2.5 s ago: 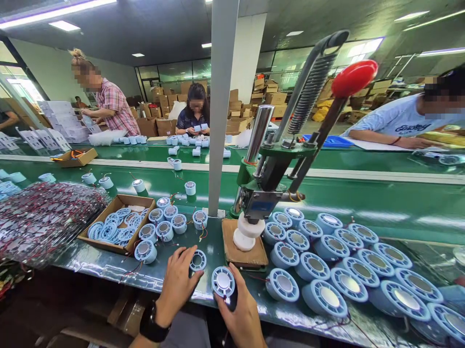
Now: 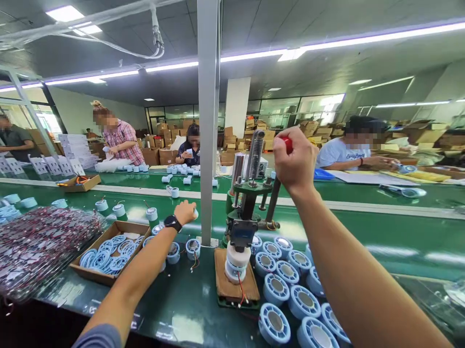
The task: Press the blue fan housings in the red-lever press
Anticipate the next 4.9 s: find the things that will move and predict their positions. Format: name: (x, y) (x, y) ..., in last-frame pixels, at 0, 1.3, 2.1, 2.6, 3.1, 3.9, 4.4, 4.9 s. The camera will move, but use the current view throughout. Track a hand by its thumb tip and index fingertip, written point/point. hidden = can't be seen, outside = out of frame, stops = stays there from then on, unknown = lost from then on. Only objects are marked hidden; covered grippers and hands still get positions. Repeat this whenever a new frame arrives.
red-knobbed press lever: (286, 145) (292, 144) (292, 144) (292, 144) (292, 144) (290, 144) (310, 168) (342, 205)
blue fan housing: (193, 214) (197, 276) (197, 276) (198, 275) (203, 304) (216, 264) (236, 268) (230, 276)
blue fan housing: (152, 214) (152, 214) (152, 214) (152, 214) (152, 214) (152, 214) (152, 214) (181, 220)
blue plastic grille ring: hidden (141, 261) (178, 299) (181, 291) (203, 303) hidden hidden hidden
left hand: (199, 213)/(196, 207) (146, 253)/(151, 251) (179, 309)/(179, 282) (179, 300)/(180, 274) (200, 319)/(200, 280) (222, 278)/(218, 256) (224, 265)/(220, 241) (193, 215)/(192, 209)
right hand: (277, 139)/(274, 143) (233, 268)/(254, 258) unknown

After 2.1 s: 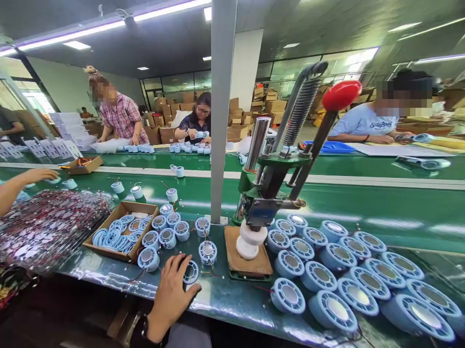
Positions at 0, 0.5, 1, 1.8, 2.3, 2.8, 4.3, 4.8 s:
red-knobbed press lever: (341, 95) (341, 95) (341, 95) (337, 96) (371, 127) (424, 175) (339, 94) (339, 94)
blue fan housing: (208, 252) (208, 252) (216, 279) (231, 246) (258, 253) (256, 266) (271, 261) (348, 288)
blue fan housing: (172, 195) (172, 195) (172, 195) (172, 195) (172, 195) (189, 200) (210, 251) (210, 251)
blue plastic grille ring: (190, 272) (192, 265) (215, 277) hidden hidden hidden hidden hidden
blue plastic grille ring: hidden hidden hidden hidden hidden hidden (131, 210) (191, 275)
left hand: (192, 281)/(190, 257) (191, 273)/(191, 250) (213, 290)/(211, 256) (235, 255)/(229, 234) (236, 244)/(231, 219) (200, 194)/(198, 188) (130, 208)/(133, 209) (188, 267)/(198, 264)

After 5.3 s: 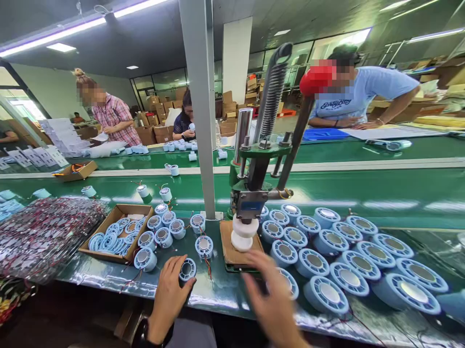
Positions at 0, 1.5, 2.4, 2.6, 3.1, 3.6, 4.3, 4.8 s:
blue fan housing: (204, 246) (212, 263) (242, 241) (240, 240) (242, 244) (244, 236) (274, 281) hidden
blue fan housing: (166, 194) (166, 194) (166, 194) (166, 194) (166, 194) (189, 194) (209, 250) (210, 247)
left hand: (189, 275)/(187, 257) (217, 269)/(215, 248) (249, 247)/(238, 216) (247, 247)/(238, 216) (219, 227)/(214, 201) (197, 192)/(195, 187) (198, 241)/(192, 230) (124, 228)/(121, 224)
right hand: (223, 266)/(223, 248) (263, 208)/(255, 177) unknown

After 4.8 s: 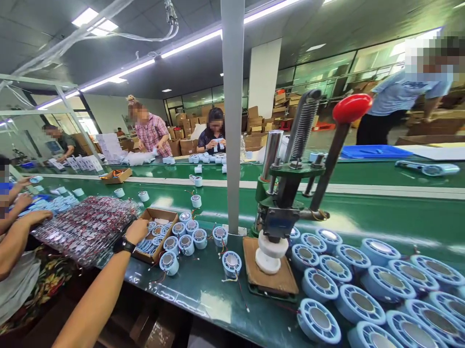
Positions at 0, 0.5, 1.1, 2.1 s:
blue fan housing: (232, 263) (232, 263) (240, 297) (242, 301)
blue plastic grille ring: hidden hidden (170, 236) (223, 281)
left hand: (153, 229)/(150, 225) (143, 227)/(149, 227) (165, 240)/(170, 238) (223, 292)/(220, 259)

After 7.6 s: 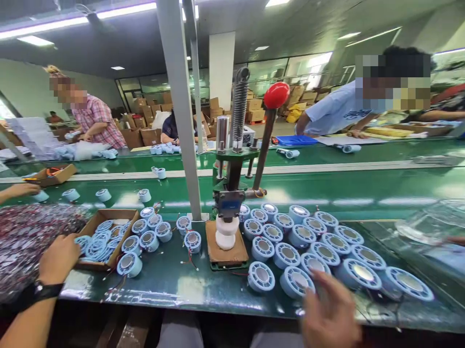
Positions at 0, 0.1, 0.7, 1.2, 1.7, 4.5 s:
blue fan housing: (193, 242) (193, 242) (208, 277) (219, 286) (218, 286) (225, 239)
blue fan housing: (145, 195) (145, 195) (145, 195) (145, 195) (145, 195) (198, 259)
blue plastic grille ring: (82, 244) (81, 243) (167, 271) (192, 268) (217, 282) hidden
left hand: (72, 242)/(78, 241) (73, 240)/(78, 241) (153, 274)/(166, 269) (191, 282)/(196, 255) (214, 297)/(220, 260) (209, 269)/(198, 255)

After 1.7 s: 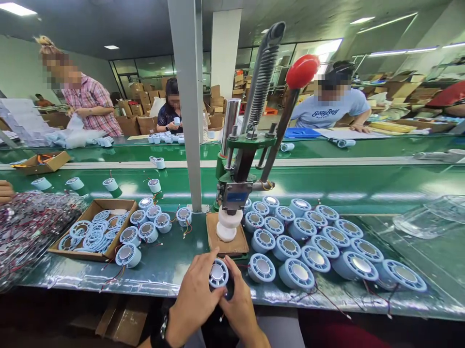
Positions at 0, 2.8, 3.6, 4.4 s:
red-knobbed press lever: (302, 72) (294, 80) stops
blue fan housing: (218, 276) (227, 231) (230, 224) (256, 267)
blue fan housing: (154, 185) (201, 249) stops
blue plastic grille ring: hidden hidden (76, 222) (172, 250)
left hand: (215, 287)/(221, 251) (210, 260)/(198, 245) (84, 216)/(86, 222) (159, 259)/(173, 249)
right hand: (224, 286)/(224, 259) (272, 129)/(294, 90) (218, 225)/(242, 208) (247, 264)/(261, 246)

